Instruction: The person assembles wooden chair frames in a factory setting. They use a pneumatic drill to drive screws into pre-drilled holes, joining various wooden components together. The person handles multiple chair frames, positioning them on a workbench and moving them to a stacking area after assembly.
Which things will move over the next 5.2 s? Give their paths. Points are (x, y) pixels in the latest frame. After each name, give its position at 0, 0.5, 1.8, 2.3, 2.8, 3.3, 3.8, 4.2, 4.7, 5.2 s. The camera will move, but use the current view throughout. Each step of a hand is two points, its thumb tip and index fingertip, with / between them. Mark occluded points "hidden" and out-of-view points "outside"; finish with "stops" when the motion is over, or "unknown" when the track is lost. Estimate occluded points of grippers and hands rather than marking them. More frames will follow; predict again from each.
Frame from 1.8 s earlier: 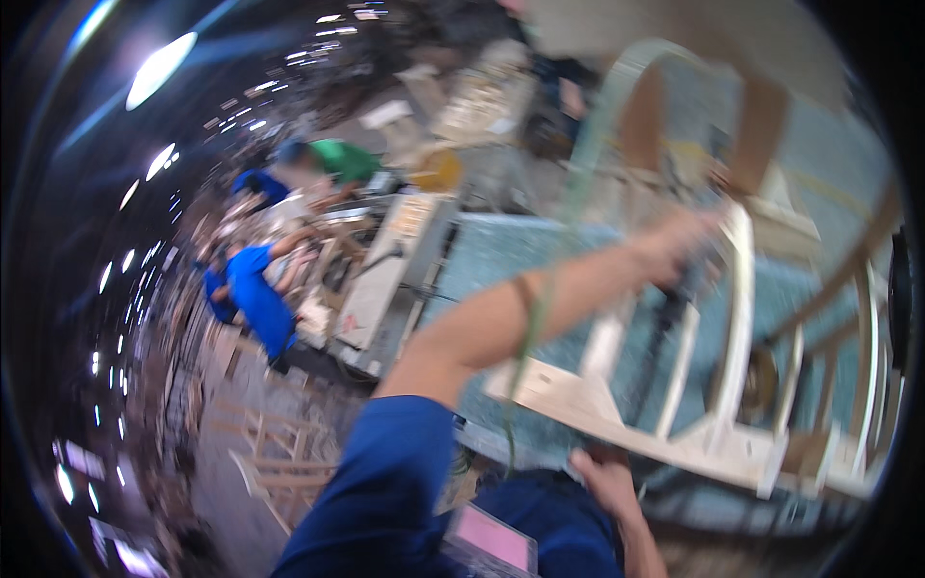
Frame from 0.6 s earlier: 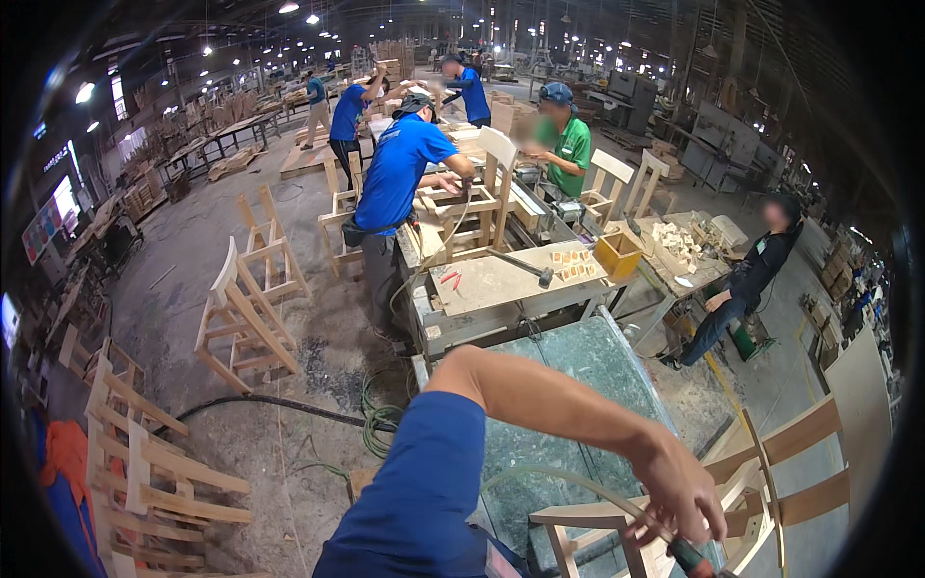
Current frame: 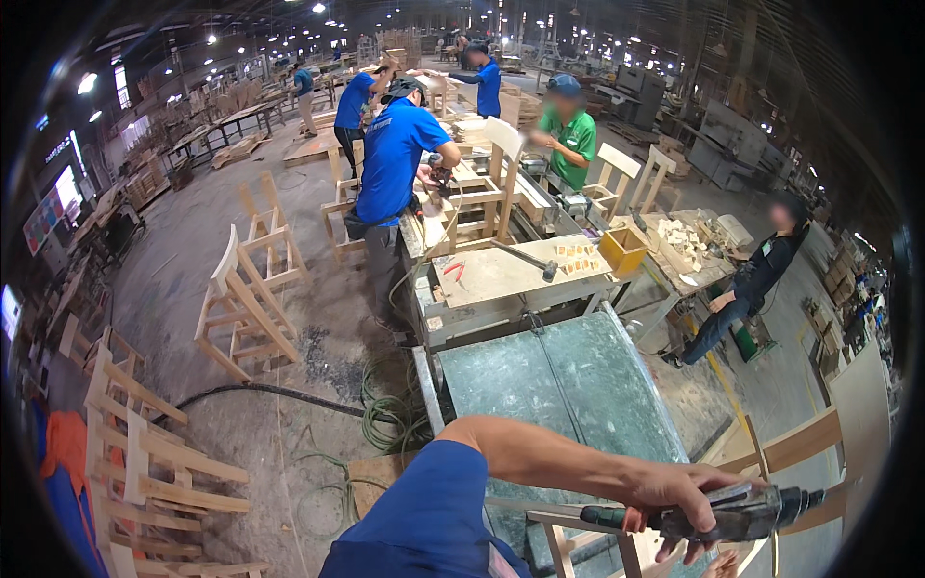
pneumatic drill with green hose: (730, 514) (713, 503) (688, 543) (667, 519) (669, 540) (681, 553) (691, 551) (689, 552) (694, 555) (678, 551)
left hand: (701, 522)/(759, 487) (688, 535)/(709, 524) (638, 549)/(651, 546) (638, 527)/(668, 497) (651, 531)/(652, 527) (660, 536)/(661, 529) (669, 551)/(692, 527) (673, 550)/(687, 527) (683, 555)/(688, 528) (669, 535)/(665, 545)
right hand: (730, 567)/(756, 561) outside/(738, 569) outside outside outside outside outside outside outside outside

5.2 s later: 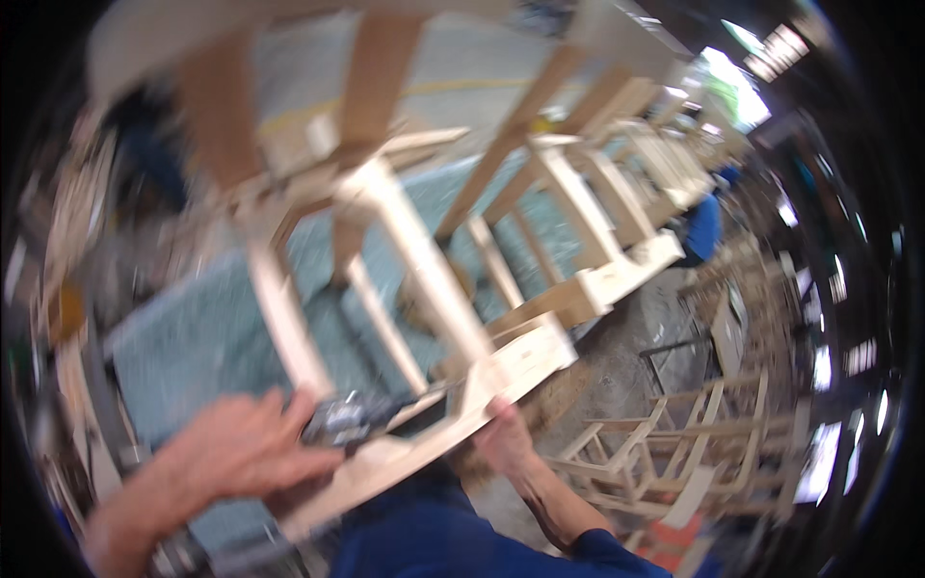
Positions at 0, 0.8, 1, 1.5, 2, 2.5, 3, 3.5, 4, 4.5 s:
pneumatic drill with green hose: (340, 422) (397, 548) (398, 550) (396, 542) (387, 448) (269, 442) (524, 134) (486, 267) (471, 277) (483, 264)
left hand: (309, 463)/(327, 457) outside outside outside/(385, 577) (172, 506)/(355, 384) (207, 529)/(223, 77) unknown
right hand: (495, 396)/(475, 379) (563, 396)/(530, 398) (572, 402)/(536, 408) (558, 391)/(527, 392) (513, 254)/(489, 264) (475, 304)/(447, 307) (462, 423)/(386, 424) (420, 461)/(378, 435) (404, 482)/(364, 454) (415, 480)/(367, 445)

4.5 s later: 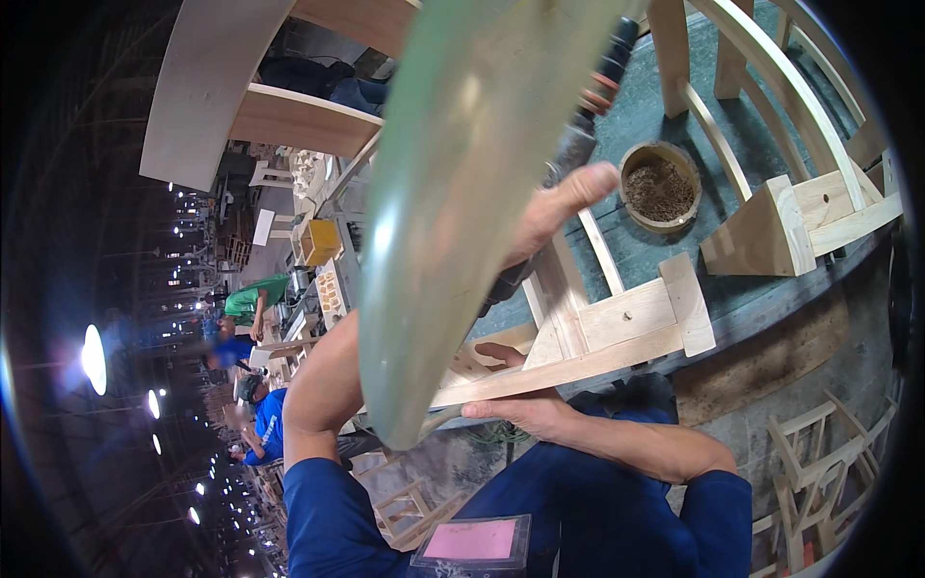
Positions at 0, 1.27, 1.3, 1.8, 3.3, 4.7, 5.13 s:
pneumatic drill with green hose: (556, 173) (617, 208) (619, 205) (695, 222) (473, 549) (504, 561) (498, 566)
left hand: (613, 178)/(561, 201) (637, 258)/(584, 230) (637, 259)/(586, 231) (644, 275)/(631, 257) (486, 552)/(481, 549) (498, 557)/(508, 556) (493, 563)/(500, 562)
right hand: (467, 411)/(473, 361) (482, 392)/(490, 356) (483, 390)/(491, 355) (518, 352)/(513, 333) (434, 536)/(451, 539) (416, 505)/(424, 500) (388, 549)/(392, 545)

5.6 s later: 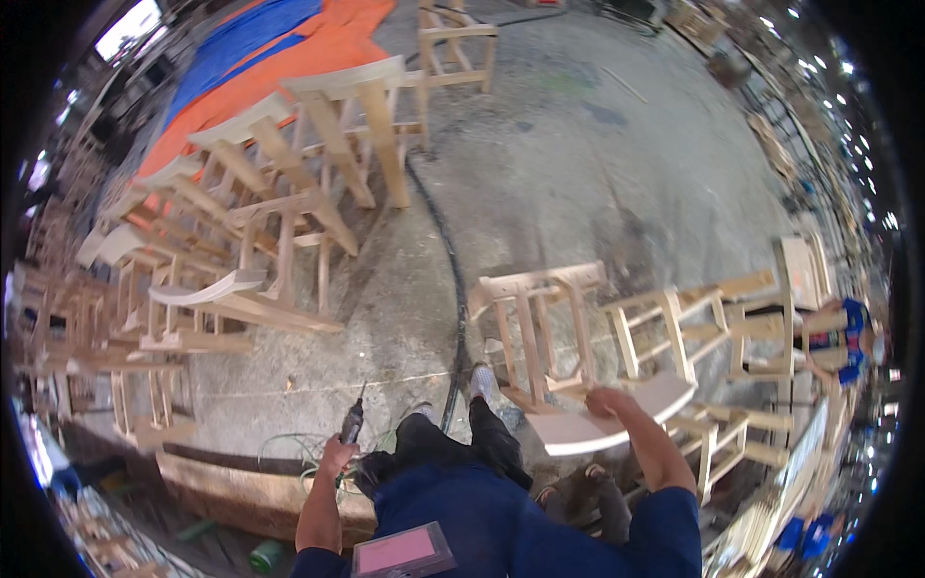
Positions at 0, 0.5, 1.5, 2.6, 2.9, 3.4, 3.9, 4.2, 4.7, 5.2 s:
pneumatic drill with green hose: (351, 426) (367, 443) (368, 434) (354, 384) (350, 377) (350, 389) (318, 408) (313, 400) (314, 366) (317, 378)
wooden chair frame: (561, 354) (546, 328) (509, 304) (413, 217) (406, 211) (409, 221) (400, 224) (406, 236) (406, 246) (403, 236)
left hand: (361, 446)/(351, 438) (382, 455)/(372, 454) (380, 443)/(372, 445) (370, 394)/(359, 397) (369, 386)/(357, 391) (365, 399)/(356, 403) (334, 419)/(327, 421) (329, 414)/(320, 412) (329, 390)/(317, 381) (326, 404)/(333, 387)
right hand: (593, 411)/(592, 411) (580, 384)/(581, 382) (545, 328)/(544, 328) (415, 211)/(422, 219) (415, 217)/(421, 221) (413, 226)/(420, 225) (394, 234)/(401, 235) (403, 259)/(410, 259) (410, 269)/(418, 273) (396, 227)/(402, 225)

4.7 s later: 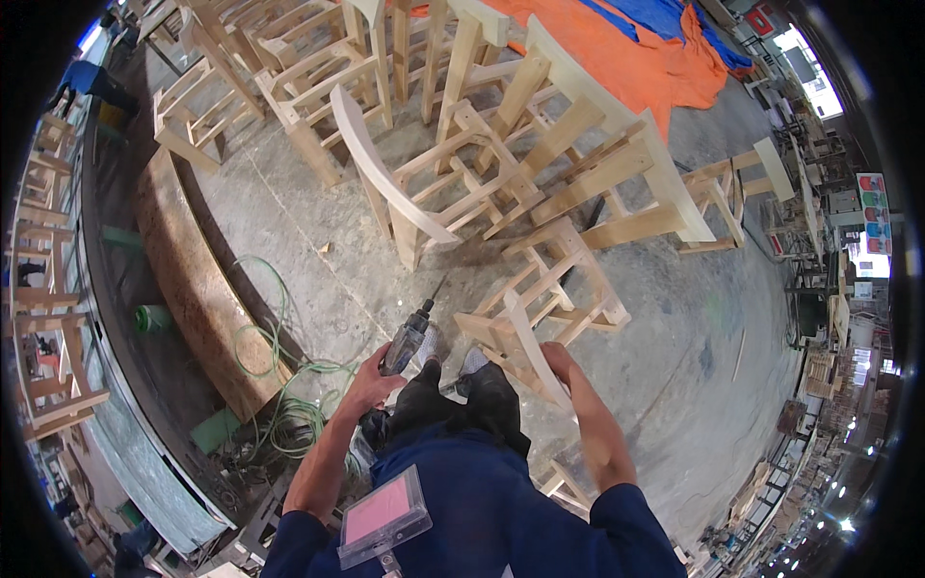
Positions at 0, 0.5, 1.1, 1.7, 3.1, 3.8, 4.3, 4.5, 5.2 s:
pneumatic drill with green hose: (405, 344) (403, 366) (482, 439) (467, 447) (479, 404) stops
left hand: (402, 384)/(388, 348) (395, 403)/(403, 380) (473, 482)/(474, 418) (450, 488)/(468, 441) (482, 421)/(490, 413) stops
right hand: (533, 350)/(532, 356) (565, 320)/(567, 322) (581, 329)/(570, 333) (550, 352)/(544, 361) (554, 338)/(547, 337) (557, 340)/(554, 344) (555, 307)/(568, 299) stops

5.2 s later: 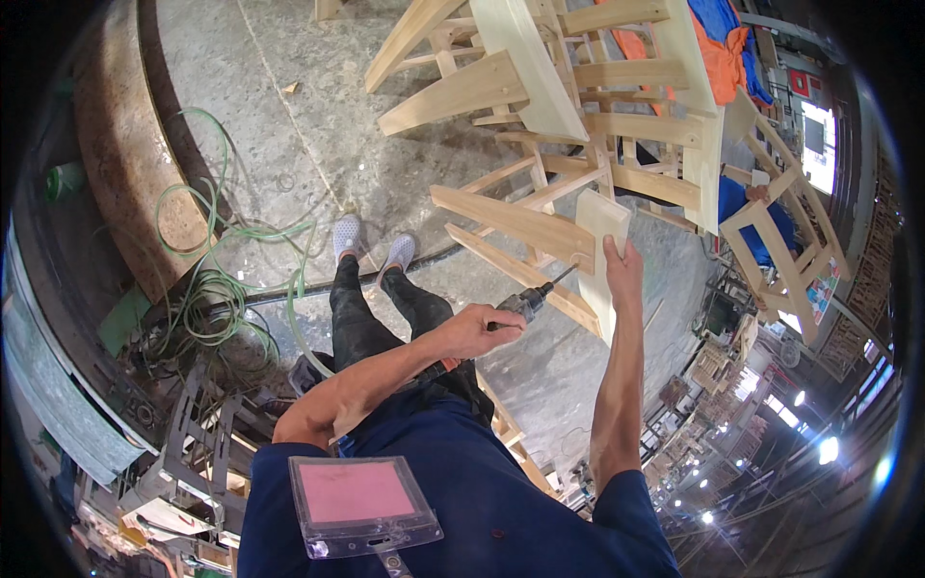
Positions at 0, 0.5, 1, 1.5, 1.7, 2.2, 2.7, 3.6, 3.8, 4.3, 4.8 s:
pneumatic drill with green hose: (513, 311) (515, 309) (516, 309) (515, 309) (513, 309) (471, 326) (476, 194) (538, 63) (528, 47) (516, 43) (504, 60)
left hand: (519, 336)/(526, 326) (518, 334)/(524, 325) (519, 334)/(525, 326) (518, 334)/(520, 325) (515, 338)/(517, 328) (473, 362)/(480, 338) (461, 235)/(454, 200) (503, 49)/(512, 49) (487, 31)/(502, 35) (473, 19)/(490, 29) (459, 38)/(479, 45)
right hand: (607, 235)/(608, 232) (607, 233)/(607, 229) (606, 234)/(606, 228) (615, 247)/(617, 239) (592, 275)/(585, 269) (551, 246)/(538, 246) (593, 119)/(573, 114) (646, 123)/(631, 110) (644, 119)/(626, 104) (629, 131)/(609, 111) (619, 140)/(597, 121)

